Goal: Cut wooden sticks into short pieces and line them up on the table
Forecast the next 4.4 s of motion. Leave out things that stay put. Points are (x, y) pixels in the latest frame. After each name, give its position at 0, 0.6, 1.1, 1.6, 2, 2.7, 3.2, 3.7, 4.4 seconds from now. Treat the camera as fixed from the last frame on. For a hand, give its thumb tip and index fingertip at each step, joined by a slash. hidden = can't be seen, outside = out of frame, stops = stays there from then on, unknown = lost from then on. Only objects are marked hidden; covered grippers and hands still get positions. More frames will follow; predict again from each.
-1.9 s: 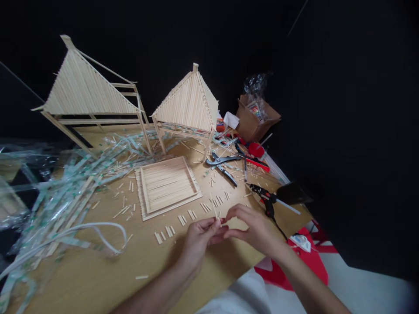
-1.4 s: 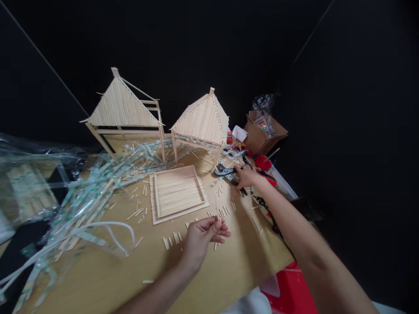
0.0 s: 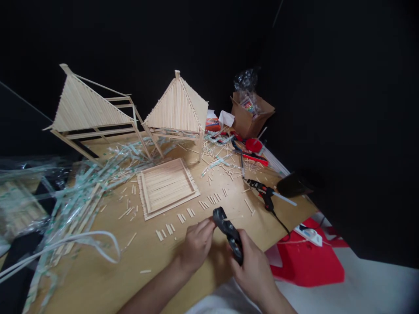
black-handled metal cutting pliers: (228, 230) (249, 238) (257, 232) (257, 232) (258, 233) (257, 235) (255, 234) (250, 170) (222, 150)
thin wooden stick: (212, 220) hidden hidden hidden hidden hidden hidden (222, 218) (217, 214)
left hand: (210, 228)/(222, 223) (237, 233)/(245, 238) (248, 230)/(252, 238) (248, 228)/(252, 236) (250, 233)/(252, 238) (248, 232)/(251, 240) (251, 232)/(249, 239) (226, 224)/(226, 224) (215, 218)/(215, 217)
right hand: (235, 251)/(233, 240) (253, 253)/(255, 257) (261, 246)/(265, 249) (260, 241)/(261, 246) (260, 242)/(262, 249) (262, 255)/(266, 254) (260, 251)/(266, 254) (251, 191)/(245, 177) (222, 165)/(221, 159)

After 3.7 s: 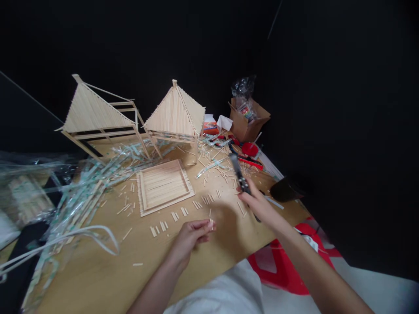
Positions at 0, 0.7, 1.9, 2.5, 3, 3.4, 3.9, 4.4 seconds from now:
black-handled metal cutting pliers: (238, 173) (215, 153) stops
thin wooden stick: (210, 217) (207, 213) (211, 221) (204, 225) (203, 225) (203, 225) (210, 222) (220, 193)
short wooden stick piece: hidden hidden (212, 219) (213, 198) (213, 198) (215, 195) stops
left hand: (213, 223)/(215, 223) (203, 216)/(205, 216) (214, 221)/(217, 221) (206, 230)/(206, 229) (206, 232)/(206, 232) (204, 229)/(205, 229) (214, 222)/(210, 214) (205, 224)/(209, 217)
right hand: (239, 193)/(235, 180) (215, 167)/(215, 161) (216, 227)/(212, 219) (216, 200)/(213, 195) (215, 201)/(212, 196) (216, 204)/(213, 198) (214, 229)/(208, 222) (225, 196)/(220, 191)

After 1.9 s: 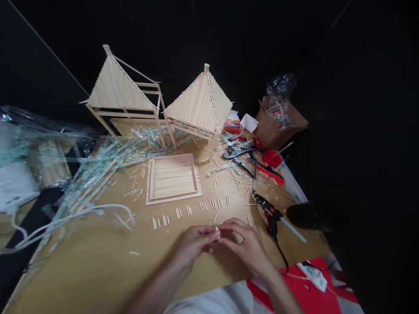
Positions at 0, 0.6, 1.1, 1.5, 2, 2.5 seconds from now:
thin wooden stick: (217, 231) (207, 232) (206, 232) (207, 233) (215, 232) (230, 200)
short wooden stick piece: (218, 229) (222, 203) (222, 203) (225, 202) stops
left hand: (220, 233)/(222, 232) (209, 240)/(209, 236) (209, 242)/(208, 240) (207, 238)/(208, 237) (220, 235)/(216, 222) (209, 231)/(214, 224)
right hand: (221, 240)/(218, 230) (225, 207)/(222, 201) (223, 208)/(221, 201) (225, 213)/(222, 205) (219, 243)/(213, 233) (235, 205)/(231, 198)

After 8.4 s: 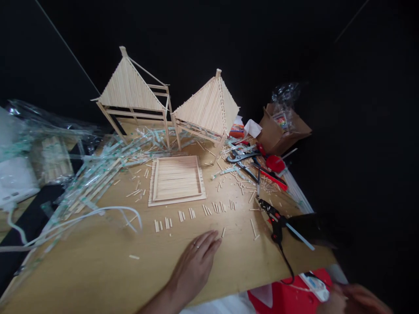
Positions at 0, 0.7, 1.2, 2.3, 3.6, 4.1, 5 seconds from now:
left hand: (207, 254)/(221, 242) (196, 249)/(211, 236) stops
right hand: (330, 280)/(359, 286) (239, 210)/(234, 202) (237, 209)/(233, 203) (233, 211)/(231, 203) (231, 212)/(227, 203) (227, 211)/(222, 202) (229, 212)/(227, 202)

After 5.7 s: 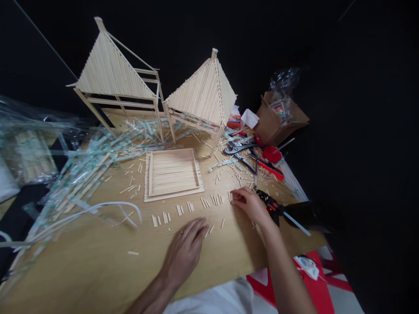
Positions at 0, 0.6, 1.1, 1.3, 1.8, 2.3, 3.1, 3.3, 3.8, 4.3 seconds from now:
short wooden stick piece: (229, 197) (229, 197) hidden hidden hidden hidden hidden hidden hidden (212, 201)
left hand: (196, 238)/(208, 227) (197, 239)/(208, 228) (197, 239)/(209, 228) (197, 239)/(208, 228) (197, 238)/(208, 228) (197, 238)/(208, 227) (206, 226)/(206, 219) stops
right hand: (234, 202)/(231, 194) (233, 201)/(230, 195) (222, 206)/(219, 196) (219, 206)/(215, 198) (217, 204)/(214, 196) (217, 204)/(213, 196) (211, 207)/(205, 201) (210, 207)/(205, 201) (207, 208)/(205, 203) (216, 204)/(215, 196)

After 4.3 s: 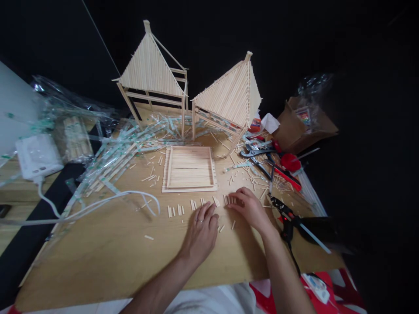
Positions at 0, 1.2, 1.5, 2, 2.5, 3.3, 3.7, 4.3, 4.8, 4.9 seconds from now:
right hand: (229, 205)/(228, 196) (230, 204)/(226, 198) (229, 203)/(226, 197) (229, 204)/(226, 197) (240, 205)/(237, 196) (236, 204)/(234, 197) (236, 204)/(233, 197) (233, 205)/(231, 195) (239, 205)/(237, 195) (241, 205)/(237, 197)

